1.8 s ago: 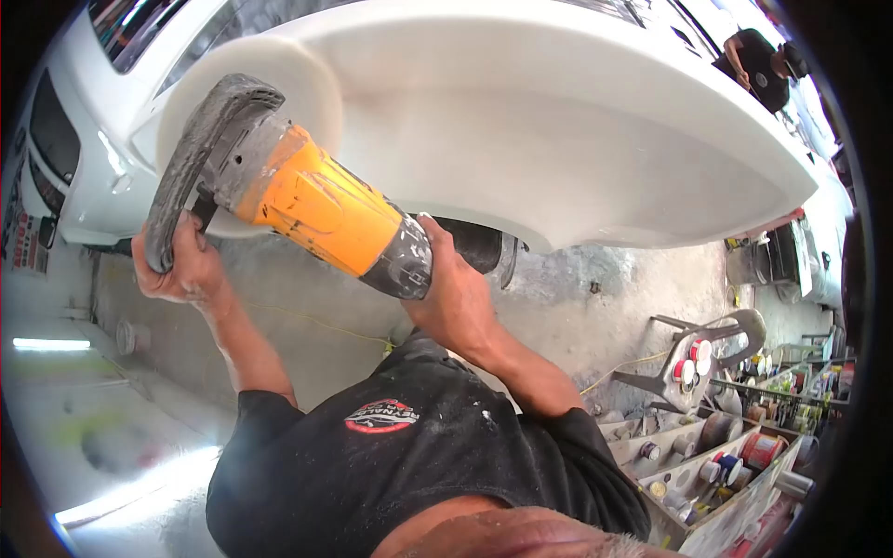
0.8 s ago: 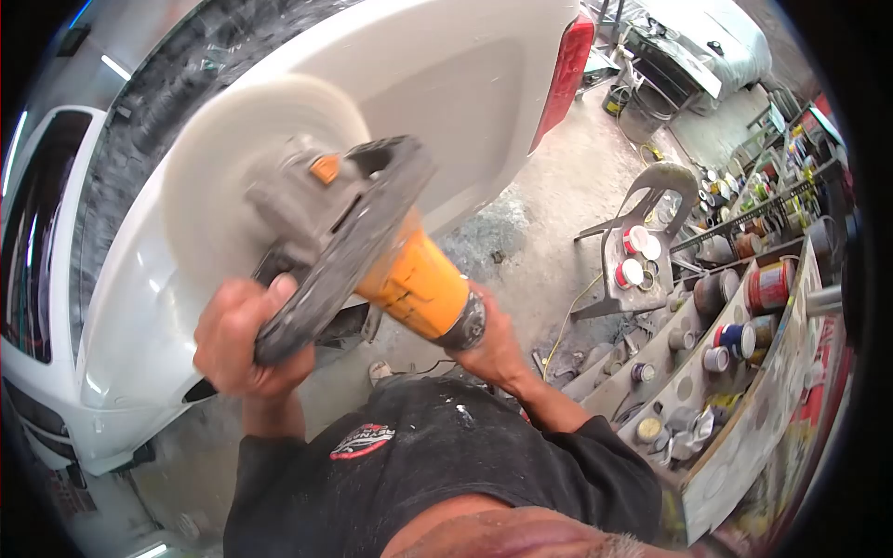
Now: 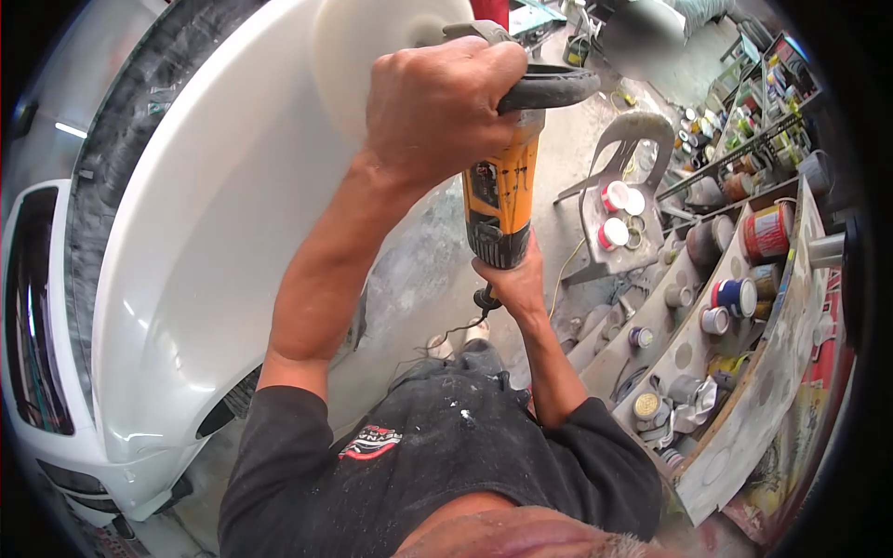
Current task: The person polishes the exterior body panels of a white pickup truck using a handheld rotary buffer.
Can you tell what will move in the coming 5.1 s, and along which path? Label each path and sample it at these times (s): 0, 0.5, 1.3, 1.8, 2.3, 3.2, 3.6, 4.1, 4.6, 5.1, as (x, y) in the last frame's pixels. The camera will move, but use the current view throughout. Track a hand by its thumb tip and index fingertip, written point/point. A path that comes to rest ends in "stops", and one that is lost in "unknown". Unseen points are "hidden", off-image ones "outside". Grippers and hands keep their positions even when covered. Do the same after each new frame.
orange rotary buffer with white pad: (497, 151) (486, 220) (515, 149) (554, 112) (572, 74) (537, 61) (567, 22) outside outside outside
left hand: (503, 89)/(482, 84) (513, 174)/(509, 171) (548, 144)/(560, 118) (587, 79)/(589, 72) (601, 28)/(600, 30) (590, 47)/(611, 32) outside outside outside outside
right hand: (478, 260)/(501, 225) (461, 303)/(477, 281) (516, 262)/(528, 226) (544, 227)/(552, 191) (566, 199)/(573, 166) (590, 191)/(583, 144) (622, 140)/(603, 100) (640, 86)/(615, 58) (628, 42)/(614, 29) (649, 49)/(630, 33)

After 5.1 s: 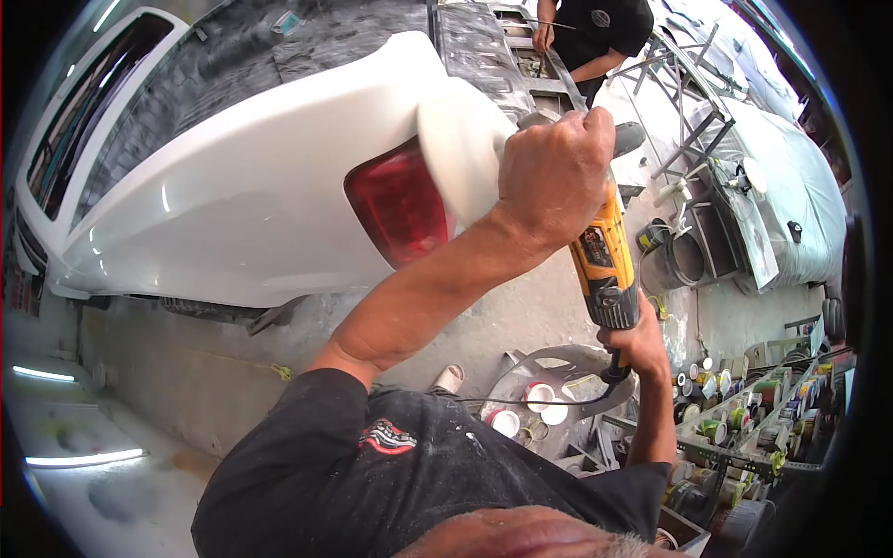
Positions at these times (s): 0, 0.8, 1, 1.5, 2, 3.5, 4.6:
orange rotary buffer with white pad: (592, 223) (589, 195) (592, 201) (604, 220) (614, 225) (556, 232) (304, 145)
left hand: (590, 152)/(588, 141) (597, 107)/(591, 104) (602, 110)/(594, 105) (595, 139)/(593, 136) (593, 183)/(586, 166) (521, 248)/(533, 225) (131, 103)/(139, 107)
right hand: (603, 335)/(610, 297) (607, 291)/(611, 261) (606, 297)/(611, 267) (618, 319)/(622, 277) (637, 341)/(650, 287) (584, 367)/(615, 315) (550, 344)/(580, 198)

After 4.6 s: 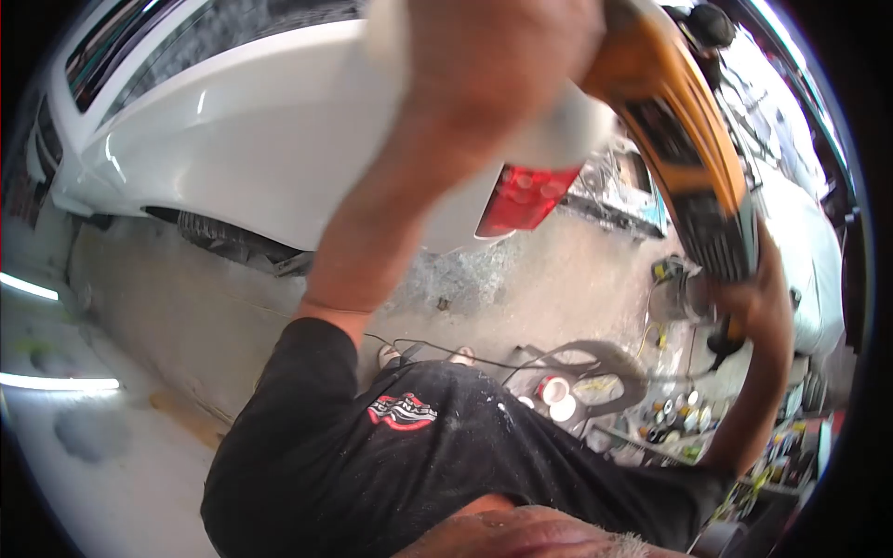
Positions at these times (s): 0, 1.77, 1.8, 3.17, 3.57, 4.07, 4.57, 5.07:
orange rotary buffer with white pad: (649, 98) (718, 131) (710, 129) (690, 239) (704, 205) (698, 243) (696, 230) (692, 214)
left hand: outside outside outside (726, 190)/(727, 188) (737, 142)/(737, 131) (729, 190)/(729, 189) (718, 174)/(719, 170) (710, 166)/(711, 160)
right hand: (709, 284)/(724, 203) (741, 216)/(736, 169) (741, 216)/(736, 169) (654, 338)/(665, 300) (686, 303)/(688, 274) (674, 330)/(679, 297) (679, 320)/(681, 287) (681, 302)/(681, 279)

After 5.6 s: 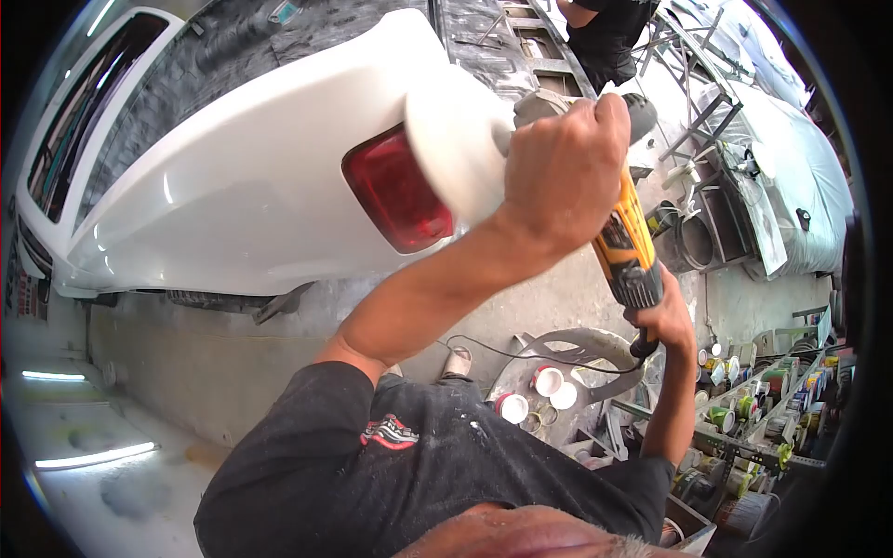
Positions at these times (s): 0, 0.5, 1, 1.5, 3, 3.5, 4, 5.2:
orange rotary buffer with white pad: (614, 202) (531, 210) (617, 167) (510, 179) hidden hidden outside (67, 201)
left hand: (603, 139)/(599, 132) (510, 273)/(516, 269) (606, 66)/(589, 35) (313, 113)/(232, 126) unknown
right hand: (629, 312)/(630, 270) (587, 361)/(604, 295) (643, 300)/(650, 249) (614, 373)/(652, 269) unknown

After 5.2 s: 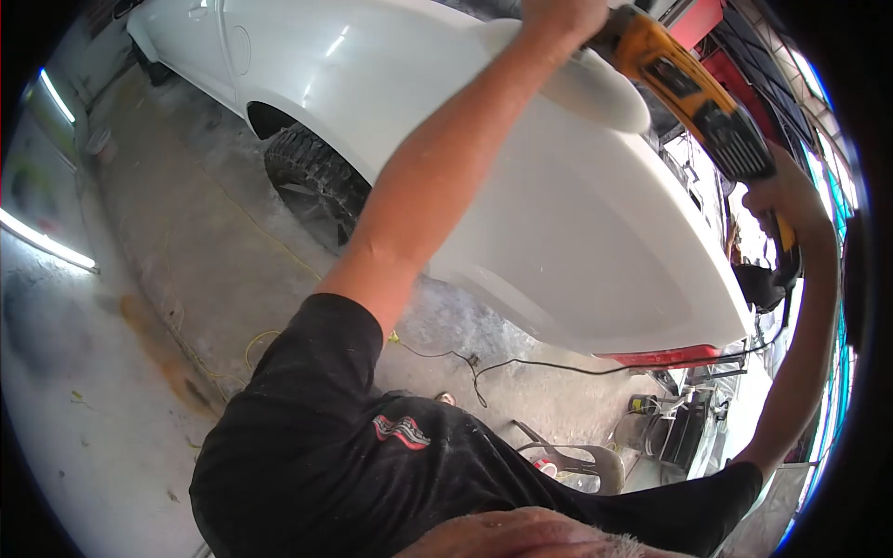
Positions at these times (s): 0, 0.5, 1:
orange rotary buffer with white pad: (656, 63) (727, 164) (770, 286)

